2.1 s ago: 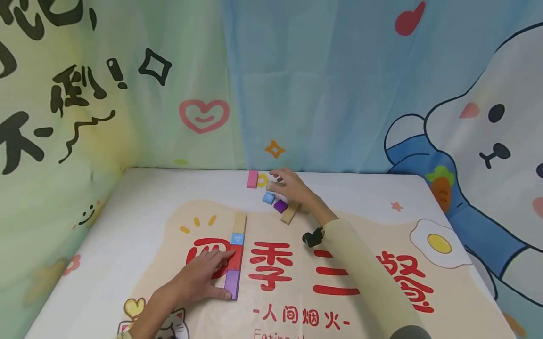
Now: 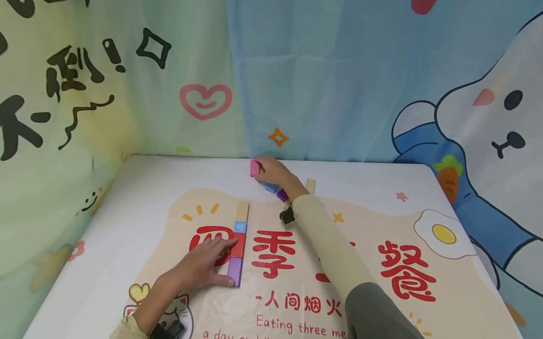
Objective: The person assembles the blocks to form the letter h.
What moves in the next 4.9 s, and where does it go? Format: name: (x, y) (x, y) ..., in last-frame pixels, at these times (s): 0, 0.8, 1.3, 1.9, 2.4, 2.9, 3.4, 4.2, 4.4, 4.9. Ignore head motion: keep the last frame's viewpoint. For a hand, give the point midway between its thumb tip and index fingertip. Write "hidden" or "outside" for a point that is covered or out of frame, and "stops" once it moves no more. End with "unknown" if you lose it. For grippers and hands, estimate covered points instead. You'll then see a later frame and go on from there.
pink rectangular block: (255, 168) (241, 185) (244, 194) stops
right hand: (262, 168) (249, 185) (250, 194) (250, 194) (251, 195) (268, 177) (285, 189) (294, 185) (296, 183) (301, 179)

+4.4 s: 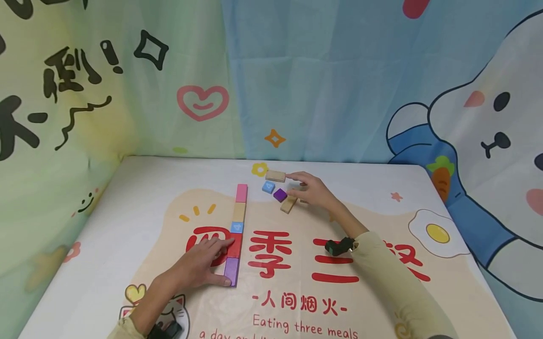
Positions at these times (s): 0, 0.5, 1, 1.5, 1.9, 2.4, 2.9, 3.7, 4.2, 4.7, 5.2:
dark purple square block: (280, 195) (280, 195) (280, 195) (280, 195) (280, 195) (280, 195) (280, 194) (280, 194) (264, 210) (251, 228) (249, 228)
right hand: (292, 184) (297, 179) (304, 174) (302, 174) (297, 170) (281, 180) (284, 193) (285, 193) (269, 211) (257, 228) (256, 229)

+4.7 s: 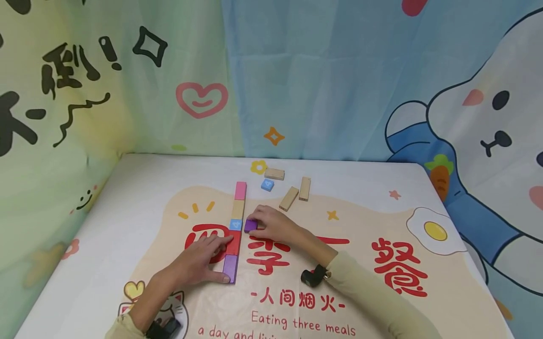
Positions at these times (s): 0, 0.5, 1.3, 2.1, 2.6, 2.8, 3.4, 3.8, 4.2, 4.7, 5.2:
light blue square block: (267, 185) (267, 185) (267, 185) (267, 185) (267, 185) (267, 185) (268, 184) (268, 184) (268, 184) (261, 219) (259, 226)
right hand: (256, 226) (255, 226) (254, 226) (269, 200) (279, 196) (280, 194) (274, 184) (272, 184) (272, 184) (268, 217) (267, 227)

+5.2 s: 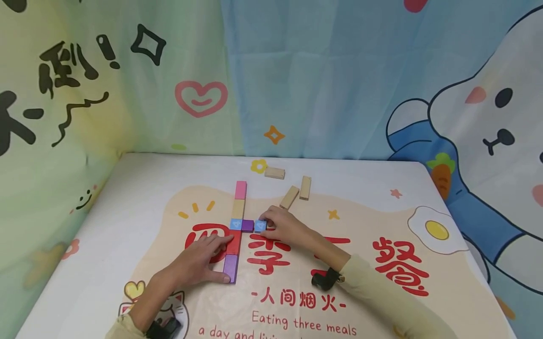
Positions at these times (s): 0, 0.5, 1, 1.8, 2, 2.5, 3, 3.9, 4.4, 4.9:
plain wooden block: (275, 173) (275, 173) (275, 173) (275, 173) (275, 173) (275, 173) (275, 173) (273, 173) (270, 195) (277, 224)
right hand: (267, 226) (266, 227) (265, 227) (272, 207) (274, 201) (281, 180) (280, 173) (280, 172) (277, 195) (283, 223)

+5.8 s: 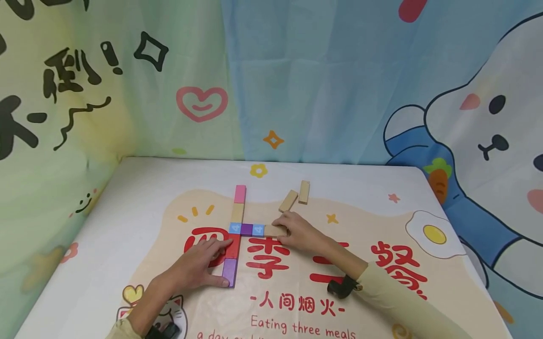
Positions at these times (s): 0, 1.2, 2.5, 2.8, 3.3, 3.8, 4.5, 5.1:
plain wooden block: (304, 192) (304, 192) (300, 218) (296, 234) (293, 240) stops
right hand: (281, 231) (310, 193) (306, 217) (302, 232) (298, 239) (297, 239) (298, 222) (295, 200)

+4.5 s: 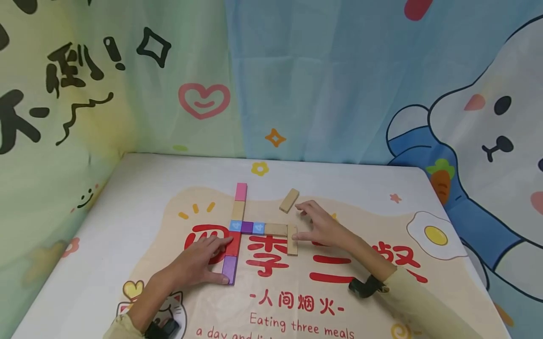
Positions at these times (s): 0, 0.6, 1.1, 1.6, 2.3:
right hand: (299, 220) (296, 199) stops

